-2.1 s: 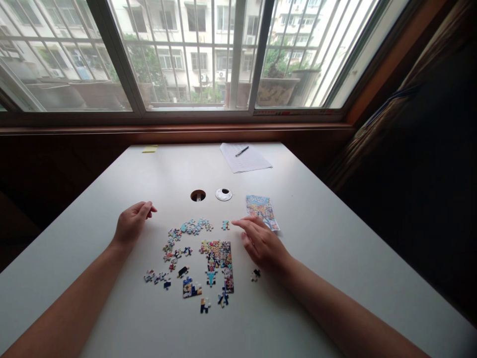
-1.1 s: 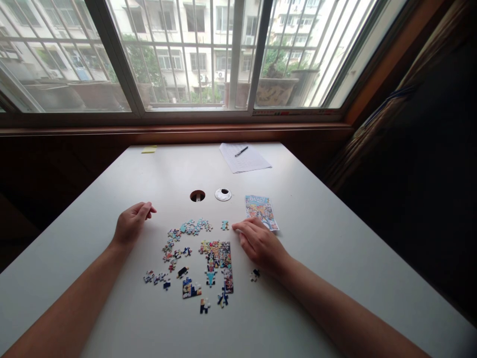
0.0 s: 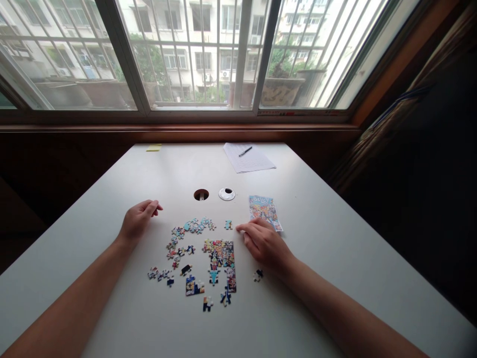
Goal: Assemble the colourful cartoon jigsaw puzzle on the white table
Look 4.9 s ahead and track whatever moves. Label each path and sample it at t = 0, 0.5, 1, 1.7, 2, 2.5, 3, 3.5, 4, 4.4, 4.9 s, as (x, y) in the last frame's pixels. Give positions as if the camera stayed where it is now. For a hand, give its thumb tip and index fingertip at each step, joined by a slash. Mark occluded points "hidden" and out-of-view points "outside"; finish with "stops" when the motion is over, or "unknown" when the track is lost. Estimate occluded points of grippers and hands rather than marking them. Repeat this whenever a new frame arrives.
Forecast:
pale multicoloured jigsaw piece: (212, 227) (212, 227) (212, 227) (213, 226) (218, 229) (222, 231) (222, 232) (222, 233) (227, 237) stops
left hand: (158, 202)/(161, 210) (170, 215)/(170, 217) (170, 216)/(170, 218) (209, 230)/(214, 224) (217, 229)/(220, 230) (219, 229)/(222, 229) (221, 227)/(217, 231) (220, 229)/(218, 232) (226, 234)/(223, 236) (226, 233)/(224, 236) (223, 240)/(224, 238)

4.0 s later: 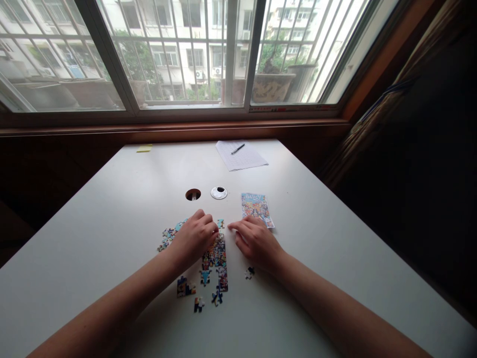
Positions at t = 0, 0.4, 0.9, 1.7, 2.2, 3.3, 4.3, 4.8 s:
left hand: (218, 233)/(216, 235) (218, 232)/(216, 235) (216, 239)/(217, 237) (217, 247)/(218, 244) (218, 247)/(222, 243) (216, 244)/(216, 245) (213, 244)/(205, 255) (212, 244)/(205, 255)
right hand: (237, 234)/(228, 228) (237, 234)/(228, 228) (236, 235)/(227, 229) (236, 236)/(228, 231) (234, 243)/(223, 238) (238, 238)/(227, 236) stops

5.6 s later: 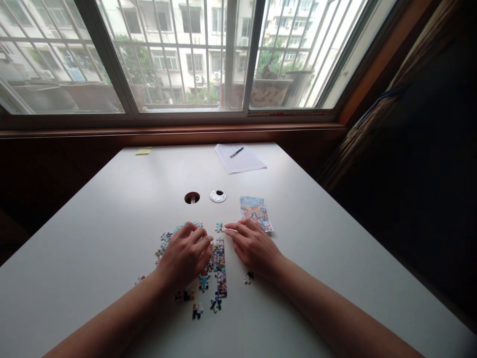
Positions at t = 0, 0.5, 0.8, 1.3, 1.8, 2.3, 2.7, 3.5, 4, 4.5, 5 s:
right hand: (234, 242)/(223, 232) (232, 243)/(221, 233) (231, 242)/(220, 234) (231, 243)/(220, 234) (231, 243)/(219, 234) (231, 243)/(220, 235) (231, 238)/(221, 231) (229, 234)/(221, 227) (225, 234)/(221, 234) (224, 235)/(221, 234) (224, 238)/(223, 237)

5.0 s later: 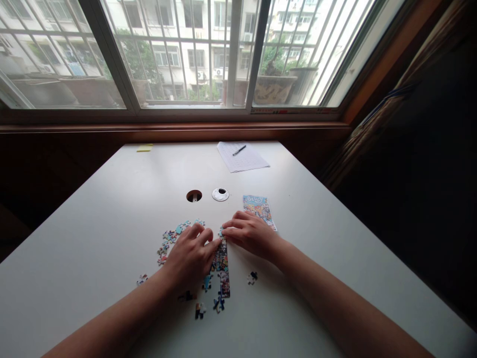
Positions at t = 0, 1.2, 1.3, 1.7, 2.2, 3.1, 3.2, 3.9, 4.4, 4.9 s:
left hand: (215, 248)/(220, 245) (214, 247)/(221, 238) (214, 247)/(222, 239) (214, 246)/(222, 239) (208, 244)/(220, 234) (131, 198)/(134, 189) (134, 202)/(137, 195) (144, 205)/(149, 202) stops
right hand: (227, 237)/(225, 236) (232, 237)/(227, 238) (232, 238)/(227, 238) (231, 239)/(229, 240) (233, 238)/(227, 237) (241, 218)/(236, 221) (240, 219)/(235, 222) (219, 233)/(209, 224) (210, 231)/(201, 226) (212, 229)/(203, 226)

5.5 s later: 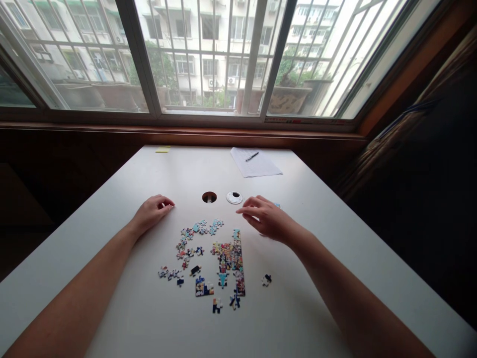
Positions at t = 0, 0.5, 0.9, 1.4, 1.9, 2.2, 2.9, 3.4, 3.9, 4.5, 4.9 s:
dark blue and white jigsaw piece: (267, 279) (267, 279) (267, 279) (267, 280) (267, 279) (268, 280) (268, 279) (268, 279) (266, 277) (266, 269) (266, 270)
right hand: (247, 216)/(237, 215) (268, 253)/(277, 262) (283, 265)/(282, 269) (270, 282)/(264, 277) (270, 280)/(266, 277) (271, 277)/(266, 278) (271, 276)/(266, 278) (271, 275)/(267, 276) (271, 276)/(266, 275) (271, 269)/(265, 265) (271, 269)/(265, 269)

